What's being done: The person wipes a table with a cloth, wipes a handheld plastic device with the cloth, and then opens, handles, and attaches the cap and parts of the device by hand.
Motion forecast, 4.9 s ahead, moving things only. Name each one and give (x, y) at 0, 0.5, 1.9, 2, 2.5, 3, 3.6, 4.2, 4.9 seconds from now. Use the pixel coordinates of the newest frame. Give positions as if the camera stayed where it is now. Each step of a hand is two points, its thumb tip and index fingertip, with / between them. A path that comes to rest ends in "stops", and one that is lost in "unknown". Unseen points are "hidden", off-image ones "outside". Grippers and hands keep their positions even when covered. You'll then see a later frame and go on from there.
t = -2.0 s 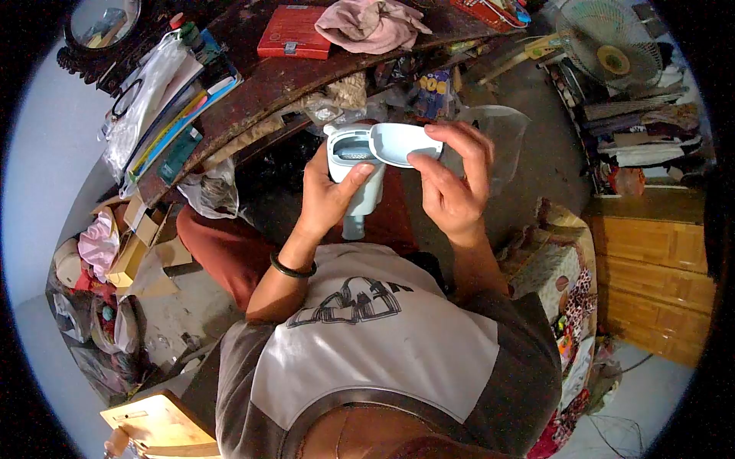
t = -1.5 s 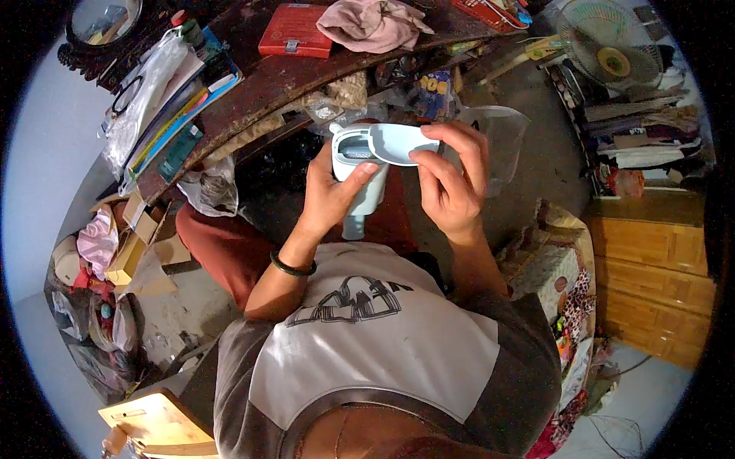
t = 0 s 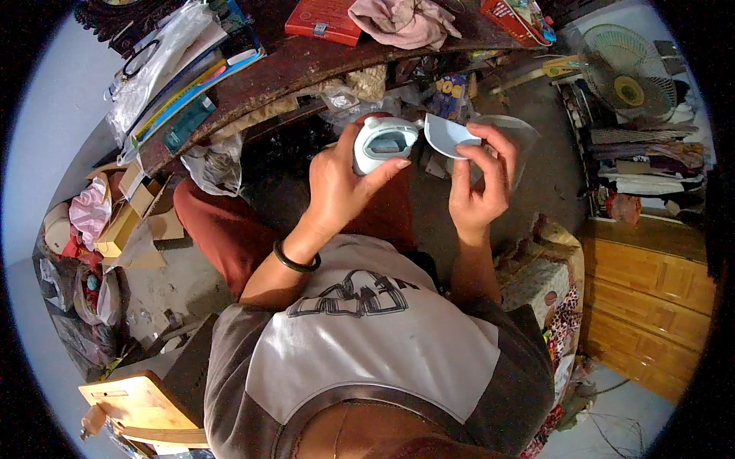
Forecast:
light blue plastic device with ears and handle: (382, 153) (380, 172) (387, 178) (387, 178) (386, 183) (388, 187) (390, 184) (395, 187) (399, 187)
light blue curved plastic cap: (449, 137) (455, 133) (443, 111) (438, 116) (405, 138) (402, 141) (404, 140) (407, 150) (413, 155)
left hand: (404, 163)/(374, 125) (400, 165)/(387, 131) (398, 152)/(390, 136) (405, 158)/(395, 137) (406, 159)/(400, 147) (407, 155)/(403, 147) (374, 138)/(399, 155) (356, 131)/(396, 143) (360, 132)/(405, 146)
right hand: (458, 153)/(464, 146) (461, 150)/(474, 142) (468, 135)/(450, 111) (464, 136)/(452, 113) (426, 148)/(426, 126) (422, 147)/(421, 130) (410, 152)/(413, 124) (397, 170)/(417, 131) (401, 174)/(418, 133)

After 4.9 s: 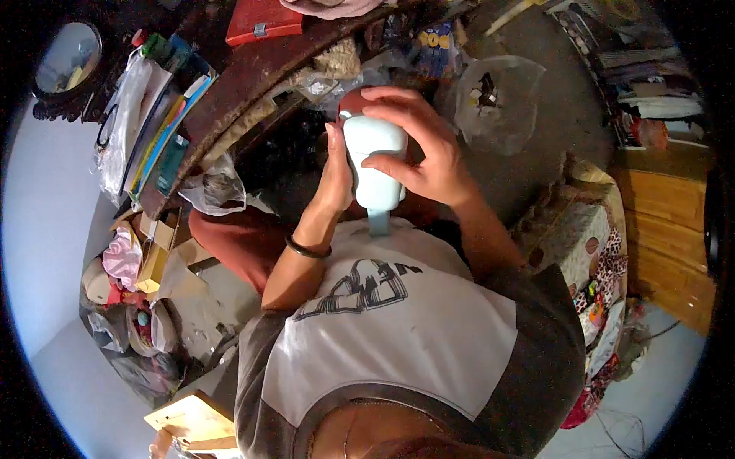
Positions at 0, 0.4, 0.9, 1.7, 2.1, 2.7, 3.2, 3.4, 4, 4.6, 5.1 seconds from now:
light blue plastic device with ears and handle: (377, 171) (378, 169) (382, 180) (376, 197) (351, 165) (348, 179) (345, 166) (345, 157) (346, 165) (351, 164) (351, 180)
light blue curved plastic cap: (374, 135) (376, 134) (388, 149) (374, 181) (351, 169) (344, 184) (323, 161) (332, 158) (326, 159) (339, 161) (351, 186)
left hand: (321, 123)/(380, 121) (330, 120)/(383, 122) (352, 149)/(381, 155) (332, 192)/(360, 169) (303, 155)/(345, 148) (315, 156)/(339, 152) (317, 141)/(321, 133) (364, 159)/(321, 136) (336, 150)/(317, 141) (339, 157)/(328, 144) (314, 143)/(335, 159)
right hand: (371, 159)/(370, 110) (376, 155)/(371, 111) (389, 164)/(394, 115) (379, 195)/(371, 160) (345, 181)/(349, 147) (355, 192)/(349, 160) (347, 187)/(350, 145) (350, 184)/(360, 143) (347, 182)/(346, 143) (342, 178)/(352, 142) (344, 198)/(348, 163)

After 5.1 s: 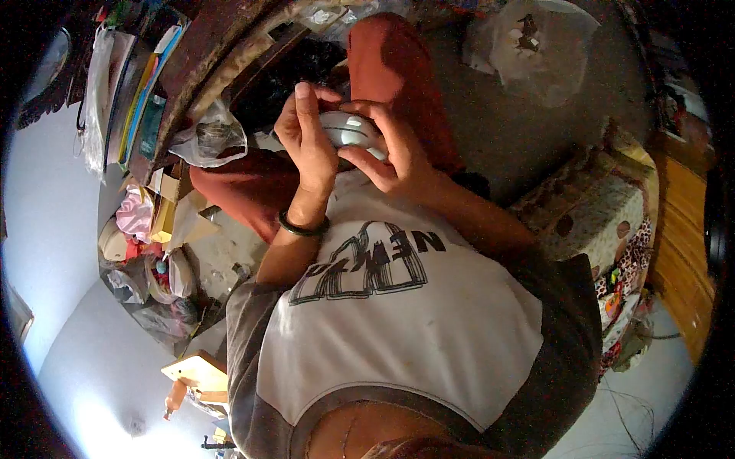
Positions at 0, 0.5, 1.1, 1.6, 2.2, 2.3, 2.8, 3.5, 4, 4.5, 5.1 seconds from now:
light blue plastic device with ears and handle: (350, 130) (348, 148) (342, 147) (334, 131) (341, 129) (342, 129) (352, 120) (377, 112) (378, 101) (362, 101) (342, 121)
light blue curved plastic cap: (350, 138) (348, 156) (340, 155) (332, 139) (342, 139) (343, 141) (357, 131) (378, 79) (378, 65) (369, 45) (334, 63)
left hand: (298, 86)/(331, 103) (296, 110)/(326, 129) (289, 121)/(322, 127) (289, 99)/(318, 105) (274, 115)/(326, 106) (277, 123)/(322, 103) (295, 115)/(324, 83) (340, 83)/(372, 77) (343, 68)/(381, 65) (324, 51)/(379, 54) (297, 73)/(360, 74)
right hand: (342, 152)/(348, 108) (342, 169)/(344, 131) (342, 164)/(338, 131) (337, 157)/(323, 103) (346, 151)/(343, 111) (347, 149)/(346, 107) (356, 143)/(356, 94) (400, 78)/(382, 55) (392, 59)/(386, 45) (382, 40)/(358, 13) (335, 63)/(332, 30)

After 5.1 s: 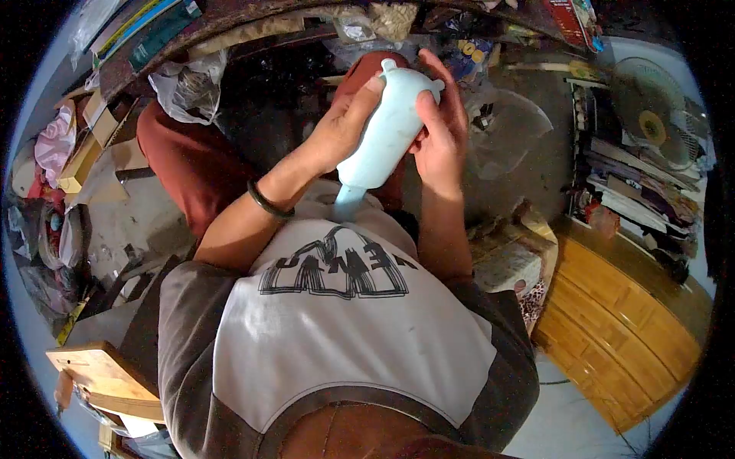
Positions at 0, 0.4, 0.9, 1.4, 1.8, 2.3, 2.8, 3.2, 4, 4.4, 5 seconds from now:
light blue plastic device with ears and handle: (384, 134) (383, 140) (376, 138) (381, 166) (398, 146) (394, 141) (394, 144) (393, 146) (414, 148) (410, 172) (410, 161)
light blue curved plastic cap: (407, 88) (407, 96) (389, 93) (384, 114) (420, 96) (450, 101) (420, 106) (416, 105) (430, 142) (440, 157) (427, 147)
left hand: (375, 77)/(405, 105) (374, 84)/(405, 112) (349, 71)/(402, 107) (358, 104)/(387, 119) (383, 78)/(426, 111) (368, 70)/(423, 108) (385, 77)/(424, 112) (397, 96)/(419, 124) (433, 165)/(416, 140) (410, 159)/(415, 160) (421, 170)/(407, 155)
right hand: (425, 93)/(421, 64) (421, 103)/(416, 81) (425, 102)/(397, 87) (425, 123)/(408, 96) (427, 104)/(431, 75) (452, 111)/(465, 85) (435, 104)/(441, 87) (434, 104)/(438, 89) (447, 142)/(445, 114) (447, 162)/(441, 130) (443, 155)/(444, 128)

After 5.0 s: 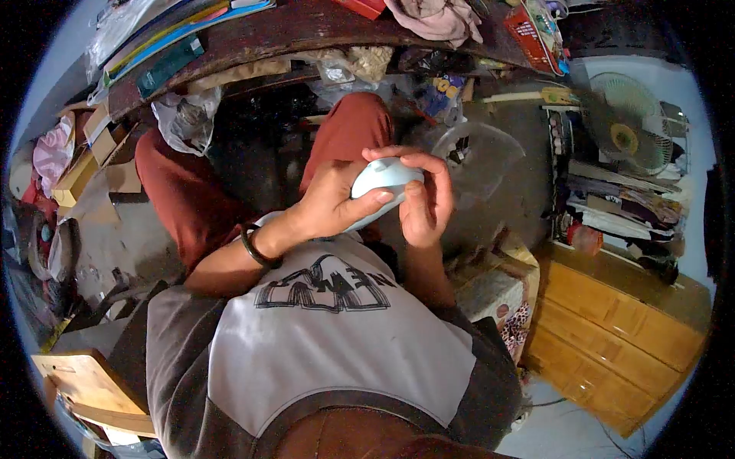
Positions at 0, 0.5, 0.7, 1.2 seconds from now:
light blue plastic device with ears and handle: (377, 189) (355, 185) (343, 176) (341, 181)
light blue curved plastic cap: (392, 177) (364, 159) (343, 151) (335, 160)
left hand: (386, 197)/(377, 185) (356, 164)/(364, 158) (319, 145)/(346, 143) (301, 156)/(318, 133)
right hand: (404, 182)/(404, 159) (361, 166)/(385, 132) (338, 173)/(362, 122) (357, 178)/(362, 136)

